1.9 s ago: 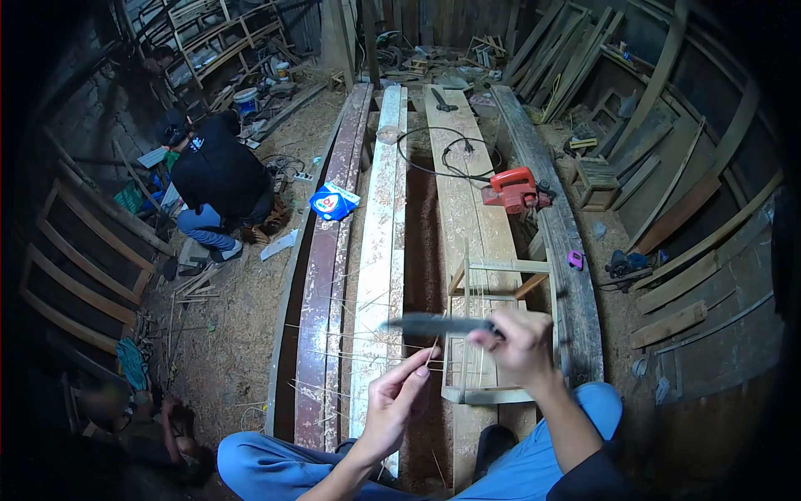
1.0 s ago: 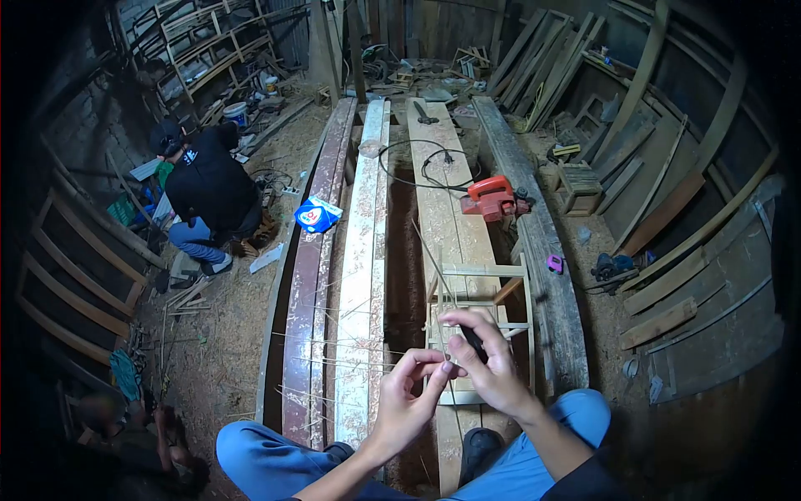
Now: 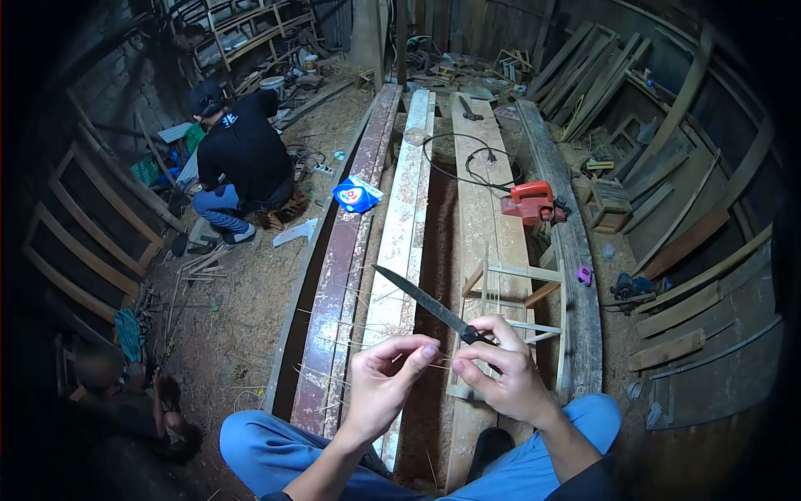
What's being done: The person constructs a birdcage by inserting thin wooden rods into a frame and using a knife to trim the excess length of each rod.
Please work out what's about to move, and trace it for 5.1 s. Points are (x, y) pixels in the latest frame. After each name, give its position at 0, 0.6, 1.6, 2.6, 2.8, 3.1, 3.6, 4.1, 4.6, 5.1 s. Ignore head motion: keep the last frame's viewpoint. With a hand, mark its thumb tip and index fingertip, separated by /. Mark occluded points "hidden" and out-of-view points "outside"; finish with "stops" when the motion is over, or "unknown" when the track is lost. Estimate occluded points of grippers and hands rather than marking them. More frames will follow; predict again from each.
black-handled knife: (443, 314) (452, 306) (478, 301) (466, 297) (429, 335) (420, 350) (419, 357) (432, 348) (423, 358) (431, 350)
long thin wooden rod: (447, 357) (484, 359) (556, 305) (502, 215) (500, 215) (516, 206) (520, 209) (500, 212) (521, 193) (499, 216)
left hand: (431, 347)/(434, 340) (442, 357)/(431, 333) (431, 369)/(446, 348) (437, 343)/(445, 335) (432, 344)/(446, 333) (434, 353)/(447, 336) (440, 357)/(451, 339) (435, 357)/(448, 340) (439, 362)/(448, 336) (438, 354)/(452, 336)
right hand: (456, 364)/(458, 353) (466, 353)/(472, 344) (498, 339)/(503, 326) (492, 332)/(504, 318) (461, 352)/(471, 330) (455, 364)/(456, 347) (472, 368)/(454, 354) (469, 357)/(468, 345) (461, 366)/(460, 356) (469, 356)/(464, 346)

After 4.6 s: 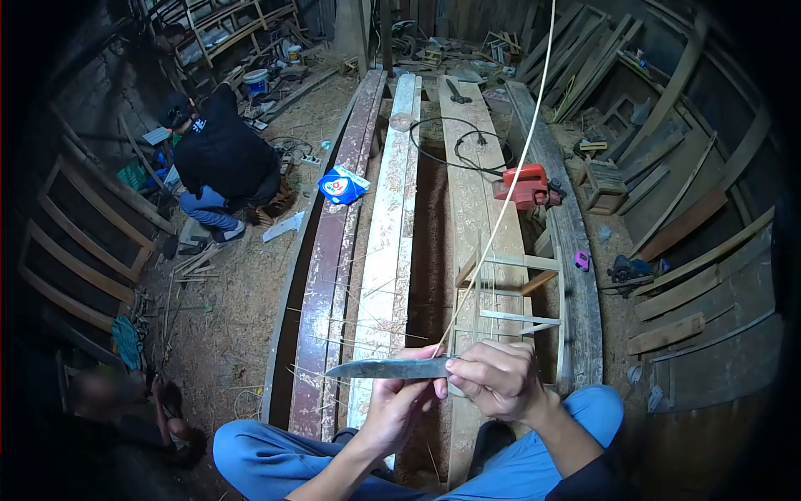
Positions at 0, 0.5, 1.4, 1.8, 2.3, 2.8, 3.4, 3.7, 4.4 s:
black-handled knife: (411, 368) (419, 358) (415, 369) (440, 337) (467, 306) (467, 314) (427, 354) (424, 363) (475, 311)
long thin wooden rod: (514, 182) (490, 207) (502, 201) (479, 233) (486, 227) (483, 199) (474, 193) (494, 196) (489, 198)
left hand: (429, 371)/(438, 342) (427, 362)/(442, 341) (430, 372)/(441, 344) (419, 363)/(437, 345) (425, 363)/(436, 344) (442, 372)/(448, 350) (433, 363)/(443, 342) (441, 375)/(458, 357) (436, 366)/(447, 344)
right hand: (452, 375)/(450, 365) (461, 363)/(455, 354) (456, 373)/(453, 360) (475, 348)/(475, 335) (500, 320)/(504, 309) (501, 327)/(506, 314) (465, 363)/(465, 348) (463, 367)/(463, 354) (506, 325)/(513, 311)

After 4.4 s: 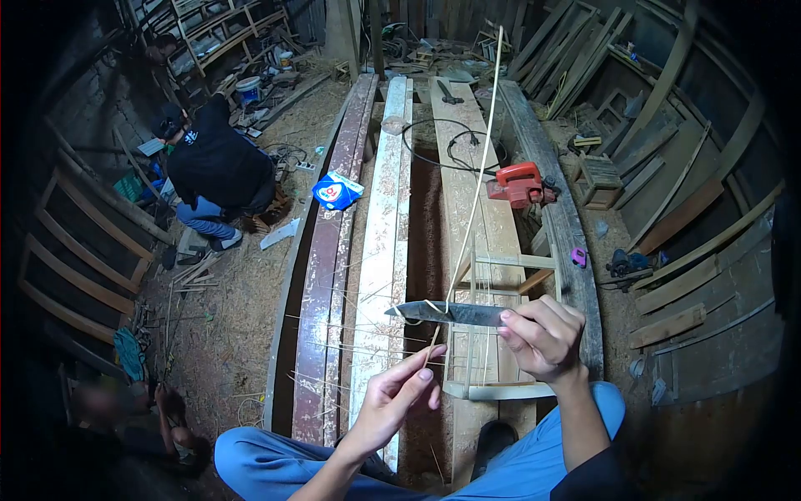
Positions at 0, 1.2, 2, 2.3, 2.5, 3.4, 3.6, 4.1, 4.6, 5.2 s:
black-handled knife: (466, 314) (448, 344) (430, 358) (431, 363) (439, 362) (443, 347) (429, 361) (436, 356) (423, 371) (422, 365)
long thin wooden rod: (477, 200) (480, 209) (464, 213) (506, 217) (513, 210) (440, 223) (486, 223) (479, 237) (460, 235) (481, 237)
left hand: (429, 370)/(441, 347) (424, 372)/(435, 350) (418, 365)/(424, 338) (431, 377)/(440, 351) (432, 373)/(442, 377) (413, 365)/(423, 339) (427, 372)/(437, 349) (423, 376)/(436, 360) (422, 374)/(432, 349) (426, 380)/(439, 369)
right hand: (498, 327)/(504, 313) (482, 353)/(486, 339) (467, 361)/(470, 349) (468, 366)/(470, 354) (476, 362)/(479, 350) (480, 351)/(485, 340) (466, 364)/(468, 353) (476, 357)/(481, 346) (459, 377)/(462, 360) (461, 366)/(463, 352)

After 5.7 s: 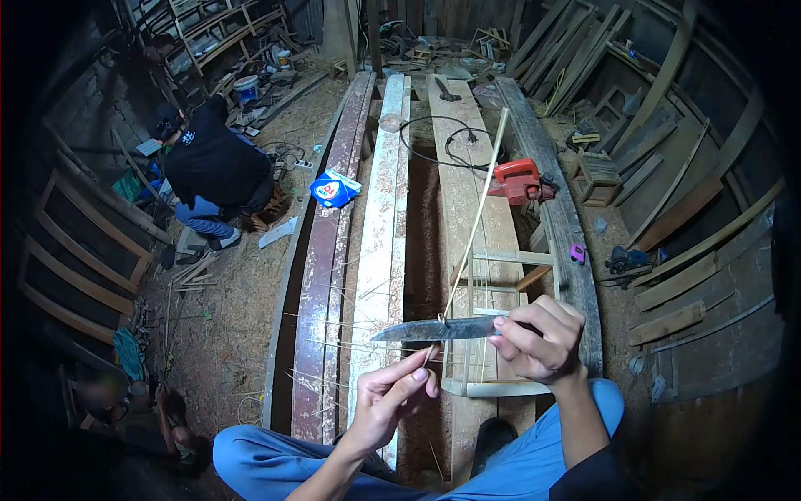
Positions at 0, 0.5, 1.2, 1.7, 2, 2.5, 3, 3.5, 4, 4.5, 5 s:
black-handled knife: (454, 328) (480, 298) (431, 344) (421, 356) (423, 363) (432, 362) (456, 330) (416, 362) (545, 230) (489, 266) (413, 326)
long thin wooden rod: (469, 244) (463, 258) (392, 278) (437, 291) (452, 290) (468, 293) (441, 299) (452, 297) (447, 302) (403, 288) (361, 306)
left hand: (420, 370)/(433, 348) (415, 367)/(425, 345) (397, 354)/(401, 321) (415, 363)/(424, 337) (420, 373)/(432, 341) (420, 374)/(434, 345) (416, 362)/(437, 346) (419, 368)/(434, 356) (413, 365)/(429, 358) (404, 353)/(410, 347) (381, 328)/(382, 324)
right hand: (489, 336)/(495, 323) (518, 309)/(527, 297) (468, 351)/(469, 341) (461, 359)/(462, 349) (461, 363)/(463, 353) (477, 354)/(481, 345) (492, 334)/(502, 321) (454, 361)/(455, 349) (564, 260)/(565, 257) (518, 297)/(523, 284) (421, 366)/(424, 345)

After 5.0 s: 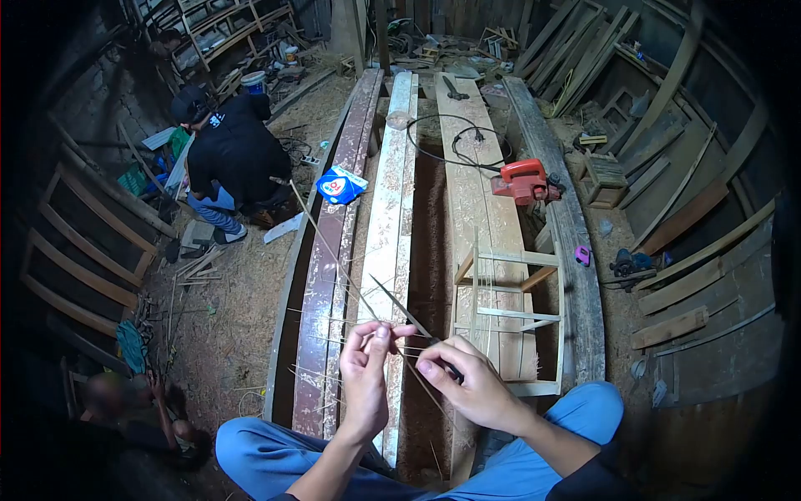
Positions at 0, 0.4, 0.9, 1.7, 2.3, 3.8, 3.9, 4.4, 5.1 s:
black-handled knife: (417, 324) (434, 319) (514, 274) (482, 272) (488, 264) (460, 292) (443, 318) (398, 374) (431, 340)
long thin wooden rod: (365, 303) (408, 307) (501, 246) (483, 254) (432, 192) (459, 228) (464, 182) (480, 179) (427, 185)
left hand: (385, 326)/(386, 322) (390, 311)/(399, 302) (492, 401)/(493, 390) (436, 383)/(450, 367) (426, 368)/(438, 362) (418, 377)/(428, 362) (412, 370)/(422, 349) (416, 375)/(422, 340) (418, 367)/(430, 340)
right hand: (424, 364)/(427, 344) (435, 366)/(434, 362) (495, 308)/(492, 316) (465, 309)/(467, 314) (499, 298)/(509, 271) (485, 307)/(486, 296) (474, 329)/(478, 316) (444, 370)/(432, 361) (470, 342)/(465, 332)

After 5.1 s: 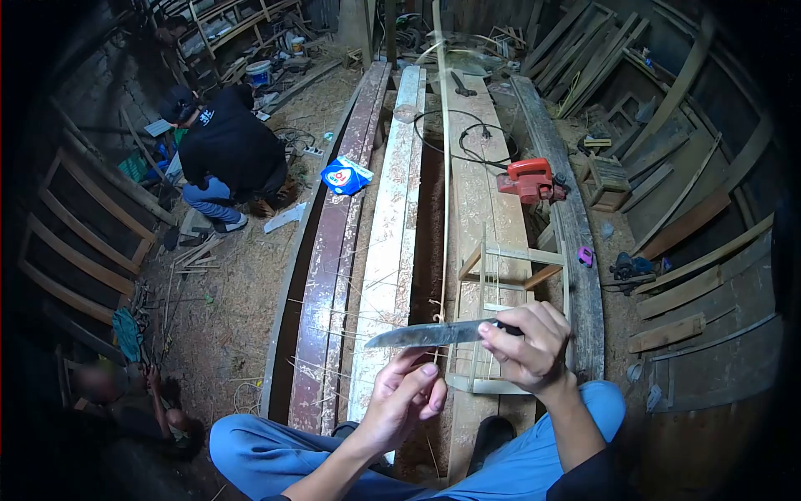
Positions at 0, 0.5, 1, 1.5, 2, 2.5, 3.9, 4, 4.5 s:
black-handled knife: (446, 333) (437, 350) (426, 363) (422, 368) (491, 285) (414, 369) (418, 371) stops
long thin wooden rod: (447, 175) (493, 172) (506, 173) (484, 174) (491, 214) (484, 173) (501, 197) stops
left hand: (432, 361)/(443, 334) (432, 363)/(444, 353) (433, 371)/(443, 347) (435, 375)/(439, 363) (435, 371)/(438, 361) (435, 371)/(436, 339) (433, 370)/(443, 346) (433, 370)/(444, 346) (441, 375)/(450, 339)
right hand: (485, 336)/(481, 326) (476, 353)/(473, 340) (467, 361)/(463, 352) (461, 368)/(456, 357) (523, 299)/(528, 289) (451, 373)/(448, 358) (458, 366)/(452, 356) (460, 368)/(454, 357) (460, 371)/(453, 363)

